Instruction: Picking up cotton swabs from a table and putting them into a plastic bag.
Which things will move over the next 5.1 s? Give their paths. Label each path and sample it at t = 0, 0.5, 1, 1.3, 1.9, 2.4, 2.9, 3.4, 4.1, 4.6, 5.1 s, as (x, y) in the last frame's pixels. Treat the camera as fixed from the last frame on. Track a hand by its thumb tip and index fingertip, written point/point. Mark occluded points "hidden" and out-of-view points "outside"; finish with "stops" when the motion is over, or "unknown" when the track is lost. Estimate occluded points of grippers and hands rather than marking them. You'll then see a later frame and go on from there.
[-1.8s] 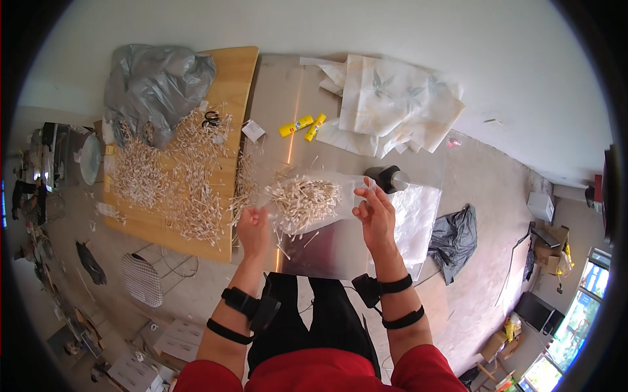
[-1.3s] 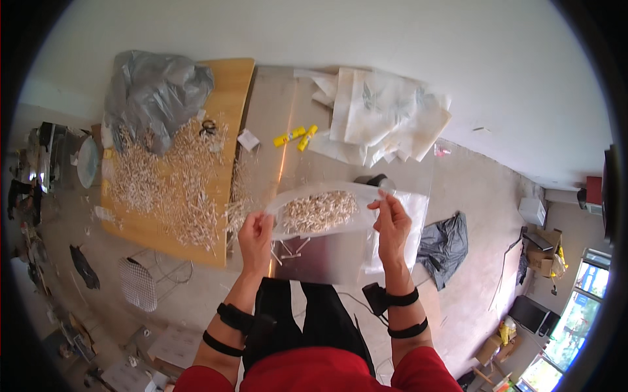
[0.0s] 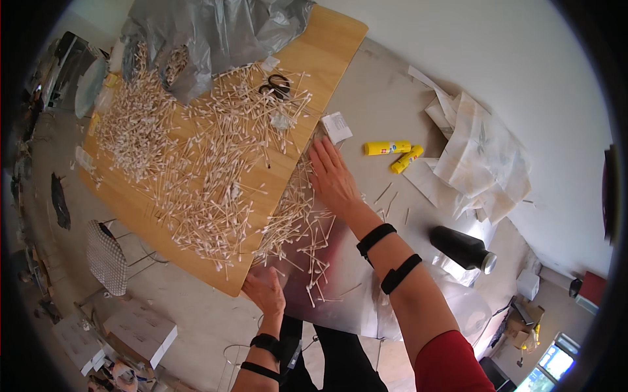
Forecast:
large bunch of cotton swabs: (294, 216) (296, 221) (301, 235) (311, 257) (325, 250) (325, 252) (327, 248) (325, 244) (321, 233) (336, 234) (410, 336)
left hand: (275, 268)/(240, 265) (296, 269)/(270, 245) (290, 242)/(261, 226) (314, 265)/(297, 229) (314, 255)/(299, 220) (301, 249)/(287, 217) (306, 243)/(291, 210) (308, 290)/(287, 246) (319, 254)/(310, 216) (332, 254)/(325, 224) (393, 351)/(417, 324)
right hand: (314, 175)/(313, 151) (326, 216)/(320, 186) (290, 211)/(281, 185) (326, 262)/(315, 248) (324, 187)/(326, 166) (303, 153)/(310, 122) (357, 211)/(369, 182) (336, 266)/(357, 240) (336, 248)/(338, 222) (335, 261)/(349, 238) (384, 346)/(404, 333)

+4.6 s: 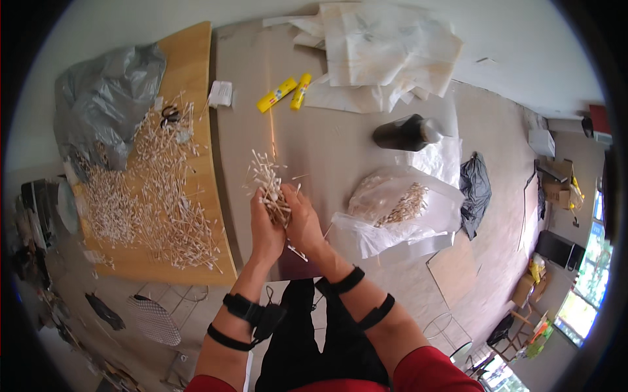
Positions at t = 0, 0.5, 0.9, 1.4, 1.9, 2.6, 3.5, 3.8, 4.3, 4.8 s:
large bunch of cotton swabs: (272, 191) (382, 249) (393, 212) (396, 210) hidden hidden hidden hidden hidden hidden
small bunch of cotton swabs: hidden hidden hidden hidden (286, 219) (294, 227) (301, 224) (295, 218) (296, 216) (297, 204)
left hand: (285, 209)/(264, 189) (373, 272)/(381, 234) (383, 219)/(393, 192) (369, 198)/(371, 164) (276, 215)/(266, 199) (295, 227)/(290, 202) (295, 256)/(269, 223) (284, 242)/(261, 206) (291, 228)/(271, 202) (288, 220)/(273, 200)
right hand: (285, 213)/(283, 188) (362, 270)/(380, 248) (380, 215)/(392, 201) (421, 222)/(423, 216) (328, 222)/(327, 207) (296, 213)/(292, 192) (317, 248)/(325, 219) (319, 221)/(313, 177) (311, 222)/(309, 184) (311, 206)/(311, 179)

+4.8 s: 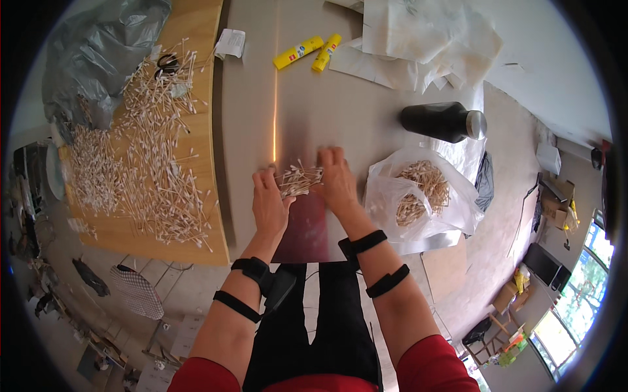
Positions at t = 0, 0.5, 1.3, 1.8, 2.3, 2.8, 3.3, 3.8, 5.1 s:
translucent white plastic bag: (421, 195) (421, 195) (421, 195) (420, 199) (340, 140) (262, 107) stops
small bunch of cotton swabs: (299, 179) (290, 182) (416, 189) hidden hidden hidden hidden hidden hidden
left hand: (288, 198)/(274, 173) (283, 188)/(281, 177) (420, 196)/(429, 180) (379, 243)/(385, 232) (254, 233)/(269, 208) (276, 239)/(259, 236) (288, 210)/(285, 212) (301, 198)/(301, 196) (296, 314)/(278, 305)
right hand: (317, 184)/(321, 153) (294, 187)/(292, 174) (422, 208)/(428, 187) (449, 204)/(450, 194) (450, 75)/(422, 57) (324, 170)/(316, 164) (303, 184)/(305, 178) (301, 192)/(304, 188) (382, 257)/(356, 237)

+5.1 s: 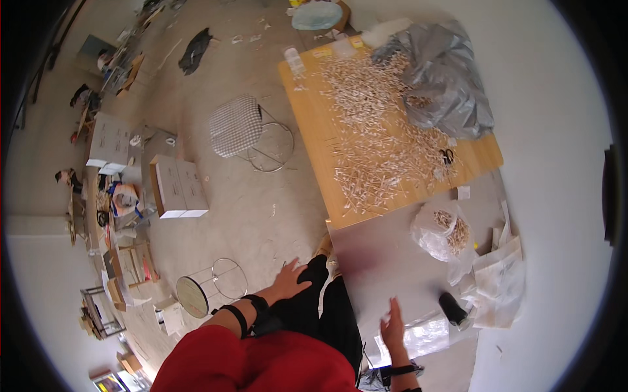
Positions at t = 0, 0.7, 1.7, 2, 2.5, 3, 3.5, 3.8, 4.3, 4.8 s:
left hand: (309, 285)/(305, 268) (323, 288)/(346, 258) (227, 131)/(224, 119) (252, 106)/(250, 92) (232, 105)/(230, 97) (172, 182)/(171, 169) (178, 145)/(182, 138) (186, 139)/(192, 131) (183, 177)/(187, 173) (191, 211)/(195, 202)
right hand: (383, 318)/(393, 299) (355, 255)/(331, 239) (277, 175)/(276, 176) (281, 213)/(282, 214) (273, 245)/(275, 248) (278, 238)/(277, 241) (276, 255)/(278, 256) (266, 284)/(268, 284) (294, 296)/(296, 293) (322, 326)/(325, 322)

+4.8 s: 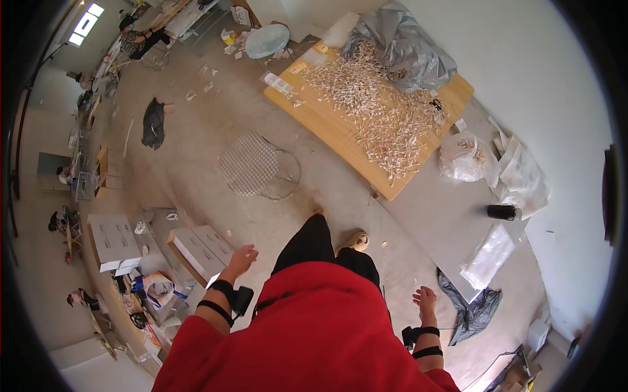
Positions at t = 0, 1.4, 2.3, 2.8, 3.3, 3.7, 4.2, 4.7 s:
large handful of cotton swabs: (394, 145) (394, 154) (418, 131) (412, 133) (415, 124) (412, 128) (403, 141) (400, 146)
small crumpled clear wrapper: hidden (442, 128) (440, 125) (427, 126) (418, 122) (413, 133) (408, 141) (407, 144)
left hand: (256, 256)/(254, 247) (375, 178)/(368, 153) (411, 129)/(414, 116) (401, 136)/(399, 120) (414, 123)/(411, 117) (408, 131)/(408, 126) (388, 139)/(389, 129) (392, 169)/(385, 141)
right hand: (422, 289)/(420, 286) (384, 181)/(411, 168) (440, 129)/(447, 125) (427, 142)/(434, 137) (419, 126)/(421, 125) (412, 136)/(414, 134) (420, 152)/(421, 150) (404, 157)/(422, 151)

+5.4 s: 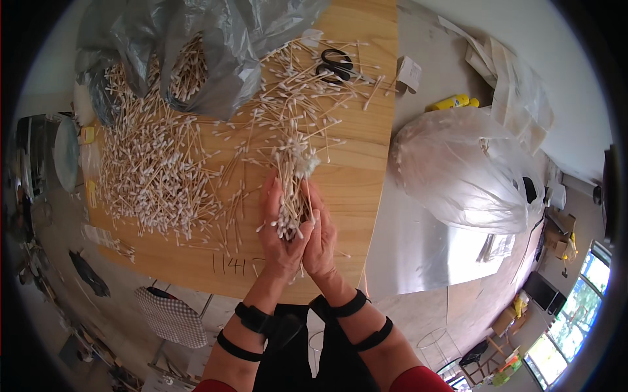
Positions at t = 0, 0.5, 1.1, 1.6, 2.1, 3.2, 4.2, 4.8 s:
large handful of cotton swabs: (292, 191) (276, 196) (254, 227) (213, 264) (207, 320) (228, 354) (295, 230) (307, 135)
left hand: (309, 220)/(272, 180) (301, 230)/(262, 180) (254, 207)/(257, 192) (186, 242)/(224, 247) (157, 307)/(197, 300) (177, 340)/(231, 331) (270, 218)/(282, 214) (322, 158)/(325, 127)
right hand: (313, 212)/(305, 185) (316, 230)/(293, 197) (294, 272)/(292, 207) (466, 258)/(454, 248) (488, 233)/(480, 223) (457, 272)/(447, 263) (474, 228)/(472, 220) (426, 292)/(419, 284)

